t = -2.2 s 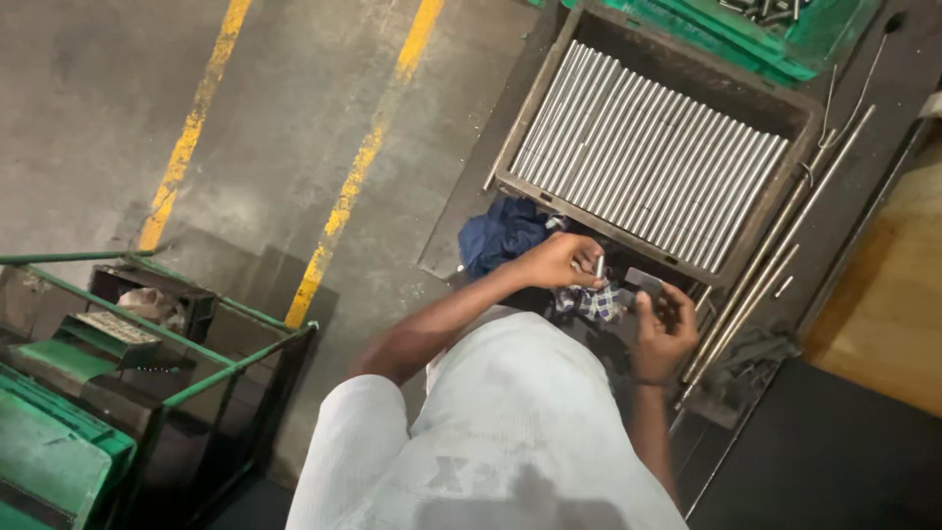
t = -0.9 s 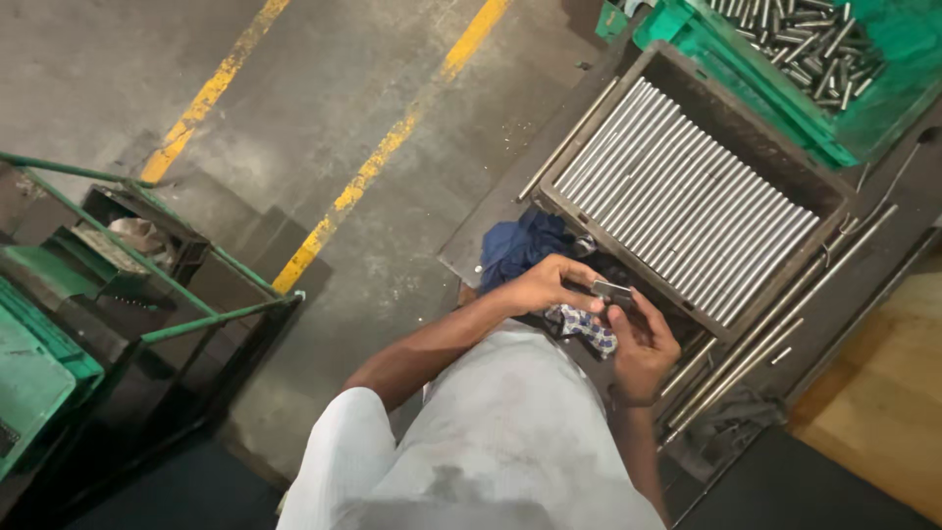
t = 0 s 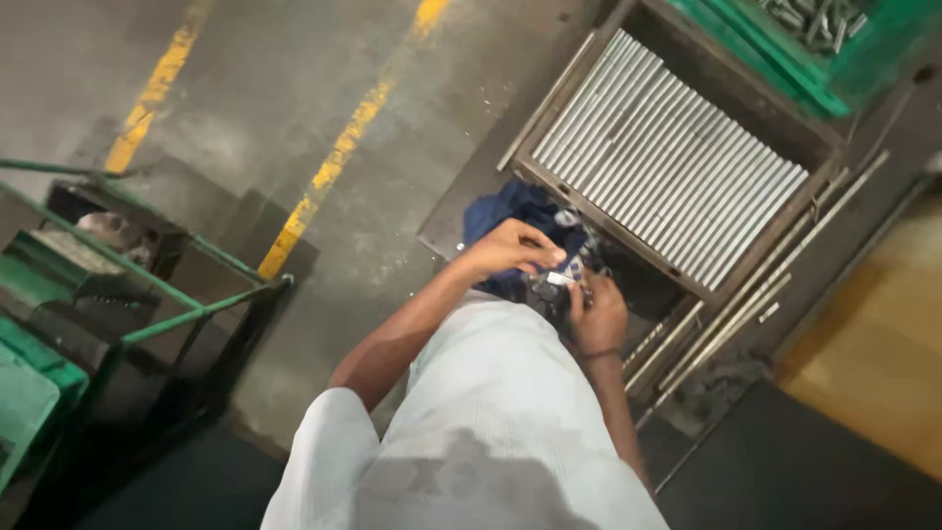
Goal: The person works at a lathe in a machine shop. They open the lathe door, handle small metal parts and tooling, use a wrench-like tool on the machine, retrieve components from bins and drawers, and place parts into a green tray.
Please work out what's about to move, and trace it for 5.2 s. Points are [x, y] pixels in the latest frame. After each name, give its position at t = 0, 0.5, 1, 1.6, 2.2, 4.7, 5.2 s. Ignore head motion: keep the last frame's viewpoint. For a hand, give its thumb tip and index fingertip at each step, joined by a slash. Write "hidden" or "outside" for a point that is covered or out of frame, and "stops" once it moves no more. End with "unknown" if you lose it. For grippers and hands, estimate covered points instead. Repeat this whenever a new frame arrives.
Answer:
short steel pin: [559, 278] [616, 163] hidden hidden hidden hidden hidden
left hand: [557, 257]/[557, 259] [584, 214]/[586, 216] [519, 297]/[507, 305] [445, 313]/[435, 321] [395, 419]/[393, 424] unknown
right hand: [569, 287]/[584, 272] [622, 161]/[629, 152] [639, 142]/[647, 134] [645, 117]/[658, 107] [348, 345]/[328, 329] outside outside

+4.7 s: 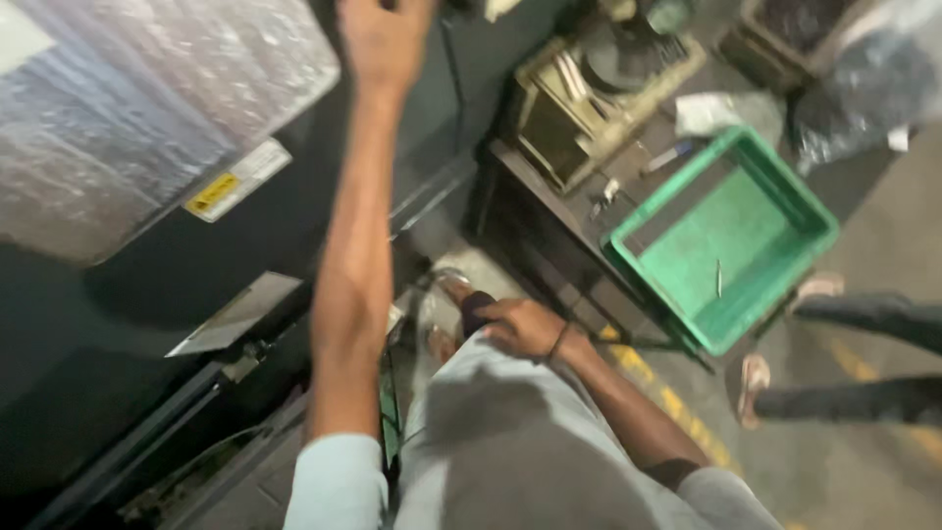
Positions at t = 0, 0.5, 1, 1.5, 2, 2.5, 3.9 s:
dark sliding lathe door with window and handle: [235, 140] [141, 156] [37, 271] outside outside outside [30, 308]
right hand: [489, 337]/[482, 314] [483, 195]/[473, 211] outside outside outside outside unknown

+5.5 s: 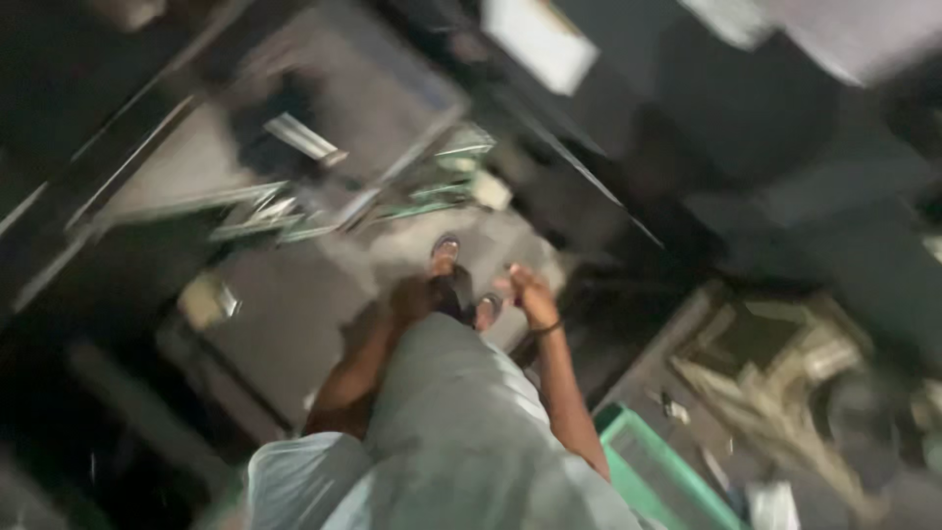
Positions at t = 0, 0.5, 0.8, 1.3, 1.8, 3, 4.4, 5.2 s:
left hand: [445, 287]/[441, 270] [372, 457]/[371, 459] [372, 445]/[375, 445] [237, 476]/[244, 479] [283, 448]/[298, 451] [270, 322]/[275, 331] [264, 314]/[265, 321] [263, 317]/[265, 319]
right hand: [507, 268]/[503, 267] [343, 308]/[344, 304] [227, 211]/[231, 169] [290, 86]/[290, 62] [181, 176]/[184, 130] [179, 148]/[201, 107] [177, 138]/[193, 132] [210, 132]/[208, 119]

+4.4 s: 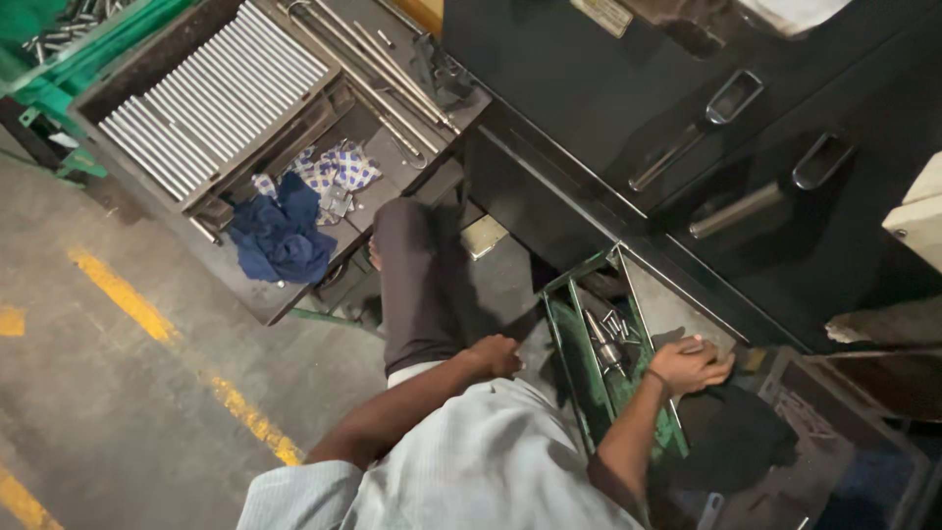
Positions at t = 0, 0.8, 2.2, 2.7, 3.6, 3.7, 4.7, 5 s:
right hand: [706, 330]/[709, 338] [714, 357]/[726, 356] [693, 331]/[686, 341] stops

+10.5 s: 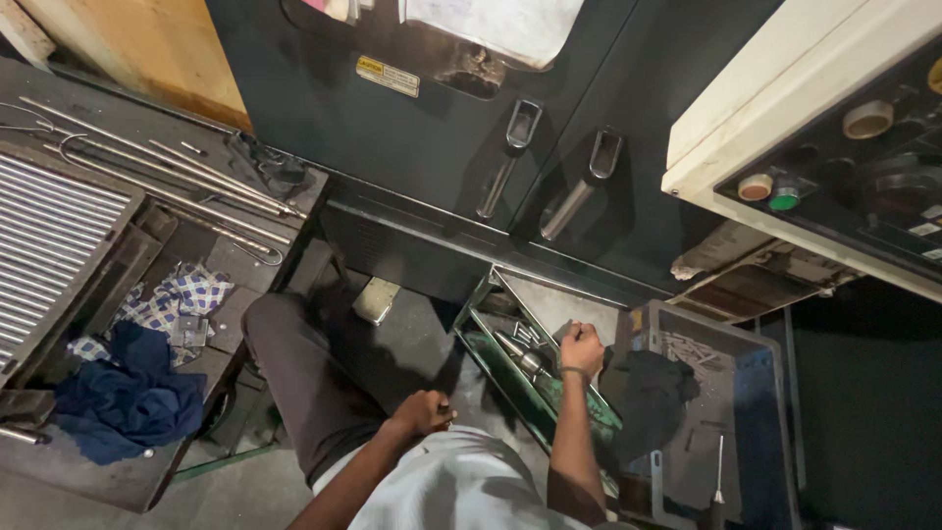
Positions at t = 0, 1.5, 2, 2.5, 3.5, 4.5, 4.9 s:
left hand: [461, 414]/[448, 404] [457, 414]/[444, 407] [456, 414]/[443, 411] [456, 413]/[445, 412] [456, 412]/[443, 410] [459, 413]/[446, 406] [470, 360]/[456, 354]

